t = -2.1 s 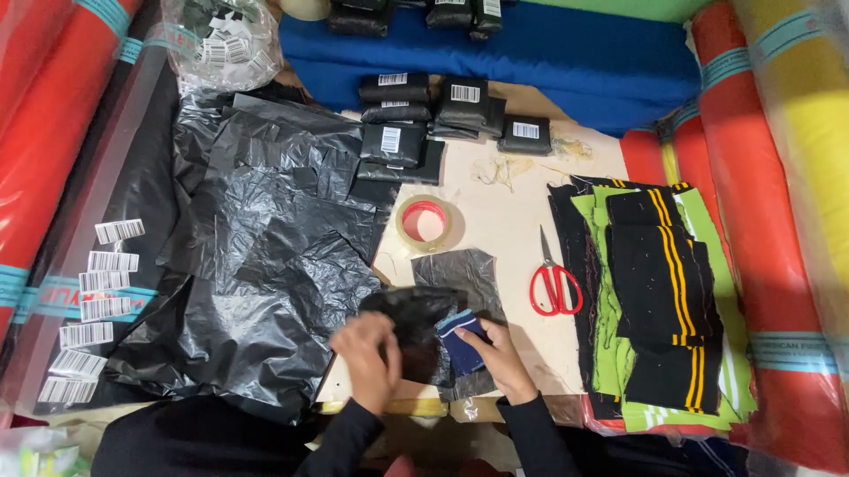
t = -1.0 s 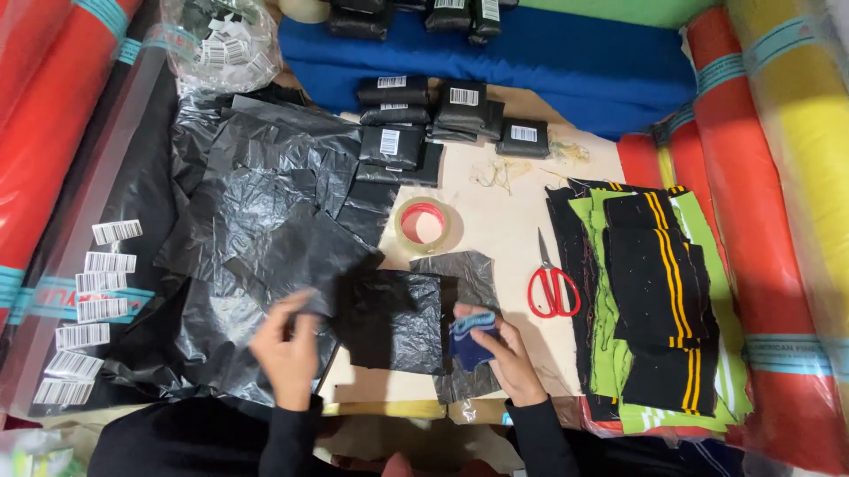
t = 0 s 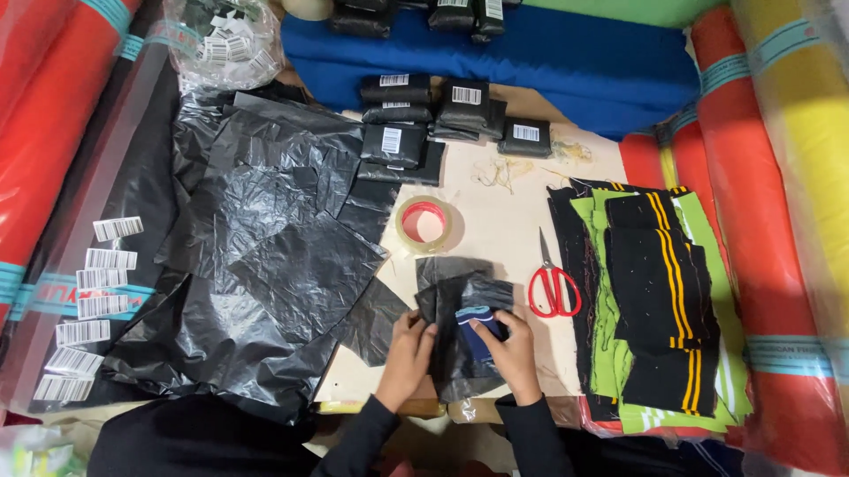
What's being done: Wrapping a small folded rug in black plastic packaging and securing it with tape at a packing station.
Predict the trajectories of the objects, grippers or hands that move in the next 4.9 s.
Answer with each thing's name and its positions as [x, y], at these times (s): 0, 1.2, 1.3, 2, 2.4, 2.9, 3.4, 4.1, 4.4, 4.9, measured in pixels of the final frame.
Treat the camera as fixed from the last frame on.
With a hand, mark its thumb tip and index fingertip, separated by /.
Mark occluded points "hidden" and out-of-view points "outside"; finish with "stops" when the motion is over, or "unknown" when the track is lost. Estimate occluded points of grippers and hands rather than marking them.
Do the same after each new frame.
small folded navy rug with white stripes: [480, 334] [416, 340] [395, 330] [509, 333] [461, 320] [452, 320] [462, 318] [482, 327] [472, 319] [467, 320]
long black plastic wrapping strip: [373, 322] [373, 322] [369, 324] [431, 318] [428, 314] [448, 316] [450, 316] [475, 339] [468, 330] [468, 330]
crinkled black plastic sheets: [458, 325] [245, 278] [234, 274] [242, 266] [234, 275] stops
left hand: [432, 328]/[436, 332] [244, 277]/[181, 243] [304, 278]/[269, 253] [268, 275]/[272, 276] [385, 340]/[387, 300] [418, 358]/[418, 320] [437, 340]/[423, 301] [446, 353]/[441, 295] [444, 335]/[442, 299] [464, 339]/[447, 294]
right hand: [474, 321]/[483, 323] [406, 332]/[413, 323] [391, 329]/[402, 320] [492, 324]/[512, 334] [461, 308]/[469, 290] [446, 309]/[466, 298] [463, 307]/[482, 288] [474, 306]/[471, 296] [476, 309]/[494, 287] [467, 315]/[473, 295]

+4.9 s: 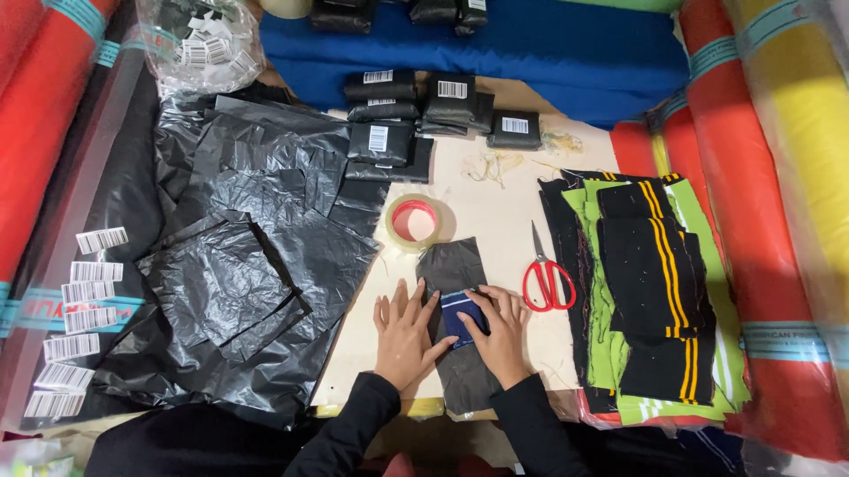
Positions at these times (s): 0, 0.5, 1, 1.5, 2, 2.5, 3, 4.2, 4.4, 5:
small folded navy rug with white stripes: [460, 318] [462, 317] [466, 318] [457, 335] [463, 317] [467, 317] [470, 325] [455, 305] hidden hidden
long black plastic wrapping strip: [462, 327] [462, 327] [462, 327] [462, 327] [462, 327] [462, 327] [462, 327] [455, 290] stops
left hand: [458, 338]/[439, 293] [462, 339]/[453, 302] [460, 338]/[451, 295] [432, 320]/[442, 296] [449, 332]/[452, 304] [455, 336]/[453, 309] [451, 337]/[457, 316] [458, 339]/[454, 337] [454, 296]/[452, 296] [448, 313]/[442, 267]
right hand: [460, 313]/[465, 292] [480, 313]/[491, 289] [477, 328]/[472, 307] [462, 344]/[448, 333] [463, 333]/[464, 311] [469, 421]/[465, 376] [477, 362]/[467, 339] [484, 331]/[458, 327] [470, 330]/[469, 315] [470, 302]/[492, 315]

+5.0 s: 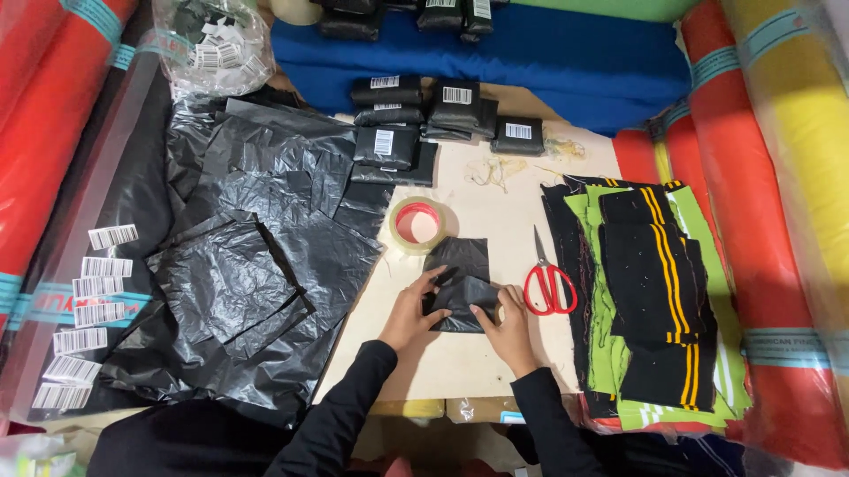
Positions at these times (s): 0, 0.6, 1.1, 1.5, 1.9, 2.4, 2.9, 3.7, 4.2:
long black plastic wrapping strip: [459, 288] [458, 294] [460, 292] [473, 275] stops
left hand: [451, 313]/[445, 267] [457, 314]/[446, 261] [457, 311]/[457, 274] [469, 300]/[473, 280] [474, 294]/[474, 289] [471, 298]/[477, 293] [468, 296]/[474, 288] [447, 308]/[451, 280] [449, 299]/[447, 284]
right hand: [473, 303]/[494, 315] [469, 301]/[487, 313] [471, 280]/[460, 261] [478, 263]/[470, 247] [478, 283]/[475, 278] [478, 297]/[480, 296] [471, 318]/[471, 307] [471, 318]/[470, 301] [472, 317]/[471, 299]

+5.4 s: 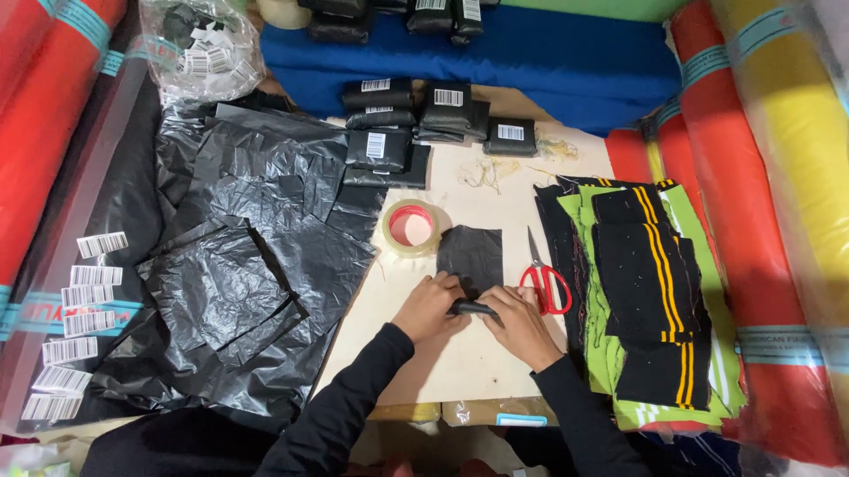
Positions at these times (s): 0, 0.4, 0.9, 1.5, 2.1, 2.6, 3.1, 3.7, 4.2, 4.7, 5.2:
left hand: [459, 318]/[460, 300] [462, 304]/[461, 278] [461, 301]/[447, 267] [481, 317]/[479, 276] [483, 318]/[486, 280] [480, 310]/[488, 281] [474, 305]/[479, 284] [470, 305]/[462, 263] [470, 288]/[470, 274] [469, 296]/[471, 284] [468, 294]/[465, 291]
right hand: [483, 315]/[478, 311] [484, 302]/[482, 292] [479, 297]/[476, 269] [483, 293]/[497, 261] [489, 297]/[505, 287] [490, 295]/[513, 279] [495, 295]/[514, 267] [493, 296]/[494, 275] [497, 284]/[483, 279] [491, 276]/[472, 261] [477, 277]/[470, 255]

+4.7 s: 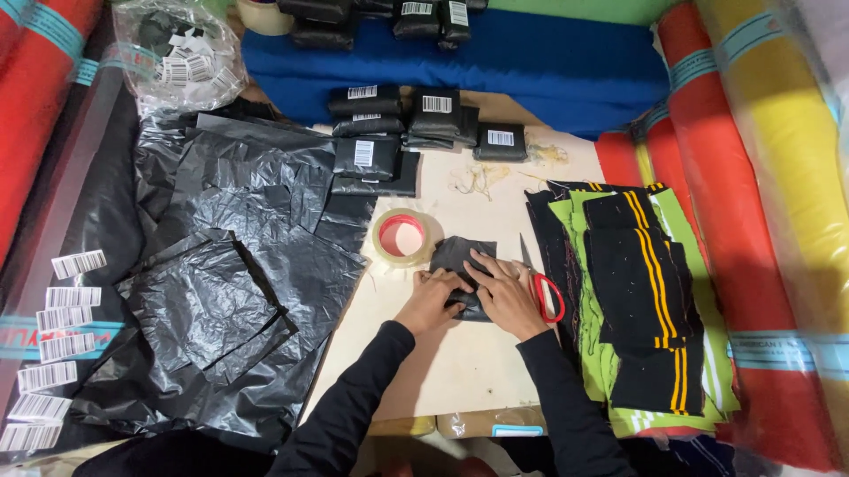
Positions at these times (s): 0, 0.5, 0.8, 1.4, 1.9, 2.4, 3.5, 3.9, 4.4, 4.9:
left hand: [462, 306]/[463, 294] [460, 305]/[458, 302] [459, 308]/[459, 293] [455, 308]/[454, 273] [460, 314]/[468, 285] [452, 302]/[451, 303] [454, 304]/[453, 300] [453, 303]/[454, 306] [459, 306]/[455, 299] [455, 305]/[463, 268]
right hand: [483, 286]/[463, 271] [469, 288]/[461, 265] [469, 286]/[465, 268] [460, 308]/[464, 286] [462, 309]/[463, 291] [463, 312]/[462, 283] [474, 300]/[463, 281] [468, 287]/[462, 273] [463, 289]/[460, 265] [475, 262]/[480, 258]

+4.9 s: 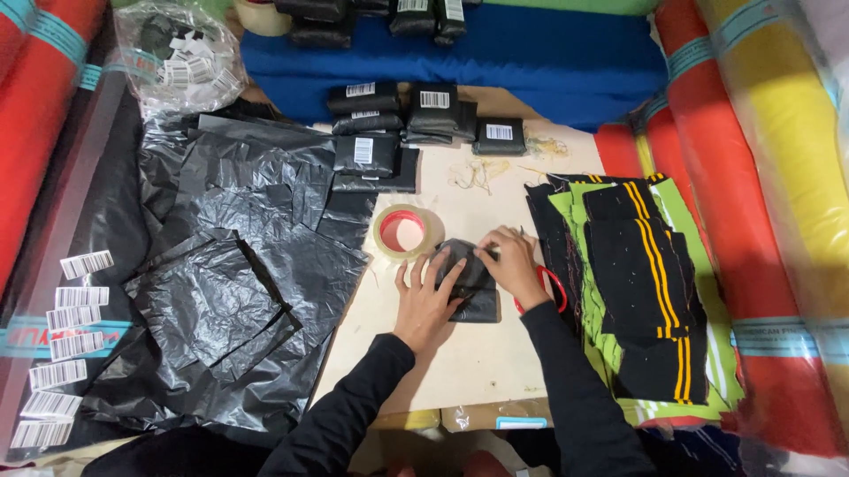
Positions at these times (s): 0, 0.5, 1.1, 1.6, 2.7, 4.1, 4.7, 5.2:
long black plastic wrapping strip: [468, 284] [466, 304] [461, 310] [459, 314] [462, 317] stops
left hand: [456, 298]/[463, 261] [463, 300]/[461, 294] [461, 327]/[460, 310] [458, 300]/[462, 302] [448, 327]/[448, 309] [454, 316]/[453, 311] [449, 345]/[448, 319] [440, 344]/[457, 325]
right hand: [476, 256]/[480, 251] [475, 314]/[471, 303] [469, 319]/[462, 308] [469, 300]/[464, 302] [464, 318]/[464, 309] [458, 330]/[469, 311] [469, 326]/[475, 315] [465, 322]/[455, 300]

